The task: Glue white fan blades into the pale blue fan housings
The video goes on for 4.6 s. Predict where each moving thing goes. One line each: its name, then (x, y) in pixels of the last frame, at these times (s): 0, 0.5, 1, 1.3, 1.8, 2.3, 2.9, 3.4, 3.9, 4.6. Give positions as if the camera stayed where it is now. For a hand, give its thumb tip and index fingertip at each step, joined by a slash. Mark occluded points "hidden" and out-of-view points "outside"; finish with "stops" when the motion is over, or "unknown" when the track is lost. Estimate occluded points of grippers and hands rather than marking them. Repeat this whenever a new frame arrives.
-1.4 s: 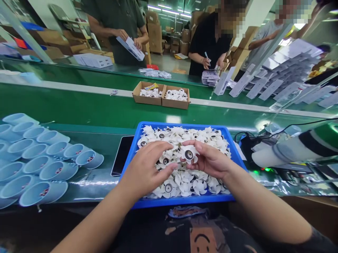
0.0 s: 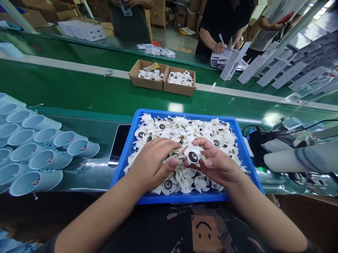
white glue dispenser with green cap: (306, 158) (306, 158) (306, 158) (306, 158) (306, 158) (306, 158) (306, 158) (337, 146) outside (327, 105)
pale blue fan housing: (83, 148) (83, 148) (83, 148) (83, 148) (83, 148) (83, 148) (83, 148) (83, 148) (203, 174) (219, 174)
white fan blade: (193, 157) (205, 146) hidden hidden hidden hidden hidden hidden hidden hidden
left hand: (180, 161)/(182, 150) (181, 159)/(180, 151) (183, 162)/(180, 149) (178, 181)/(185, 153) (172, 162)/(176, 144) (184, 131)/(188, 118) (153, 168)/(159, 148) (89, 151)/(82, 135) (198, 190)/(212, 156) (238, 191)/(229, 160)
right hand: (206, 165)/(194, 146) (211, 154)/(203, 139) (200, 159)/(200, 143) (201, 175)/(201, 153) (205, 165)/(206, 143) (196, 145)/(193, 128) (232, 168)/(228, 151) unknown

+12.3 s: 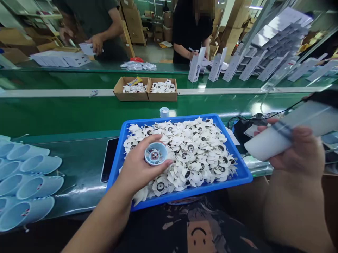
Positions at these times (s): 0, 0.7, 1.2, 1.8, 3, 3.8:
pale blue fan housing: (156, 154) (161, 160) (160, 161) (166, 157) (169, 161) (167, 154)
white fan blade: hidden hidden (211, 136) (189, 146) (177, 153) (180, 146)
left hand: (172, 162)/(163, 139) (171, 165)/(166, 147) (172, 165)/(165, 149) (169, 165)/(168, 144) (177, 165)/(175, 145) (175, 163)/(173, 139)

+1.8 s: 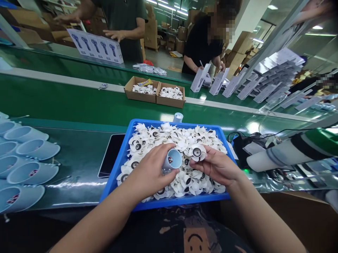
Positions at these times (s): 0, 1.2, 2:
white fan blade: (197, 153) (185, 157) (192, 150)
left hand: (174, 168)/(176, 147) (183, 169)/(186, 149) (182, 166)/(186, 143)
right hand: (203, 155)/(196, 149) (186, 165)/(183, 158) (195, 155)/(190, 149)

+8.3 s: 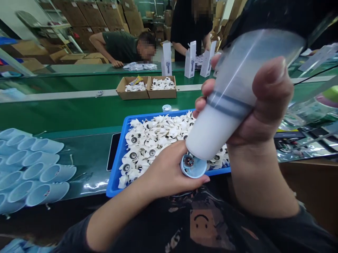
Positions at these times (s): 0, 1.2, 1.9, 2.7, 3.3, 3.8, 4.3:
white glue dispenser with green cap: (238, 88) (275, 122) stops
pale blue fan housing: (193, 165) (156, 150) (163, 153) (171, 156) (172, 164) (169, 129) (167, 109)
white fan blade: hidden hidden (192, 163) (184, 150) (178, 159) hidden hidden
left hand: (206, 177)/(200, 154) (166, 153)/(159, 137) (170, 157)/(165, 141) (173, 164)/(171, 143) (176, 173)/(176, 144) (154, 102)/(150, 106) (118, 163)/(116, 151)

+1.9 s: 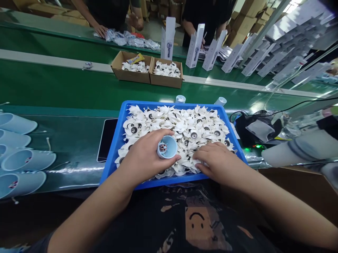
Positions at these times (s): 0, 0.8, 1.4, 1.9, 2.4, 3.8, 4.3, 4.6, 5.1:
white glue dispenser with green cap: (306, 149) (306, 149) (306, 149) (306, 149) (306, 149) (306, 149) (306, 149) (306, 149) (334, 132)
pale blue fan housing: (167, 148) (175, 152) (180, 163) (175, 122) (172, 100) stops
pale blue fan housing: (21, 184) (21, 184) (21, 184) (21, 184) (21, 184) (21, 184) (21, 184) (51, 178) (126, 163)
white fan blade: (196, 162) (197, 150) (194, 160) hidden hidden hidden hidden hidden hidden
left hand: (179, 155)/(174, 136) (182, 163)/(182, 140) (189, 175)/(193, 143) (161, 89)/(154, 93) (115, 155)/(110, 140) (84, 168)/(81, 148) unknown
right hand: (199, 162)/(197, 162) (204, 154)/(195, 146) (196, 163)/(194, 155) unknown

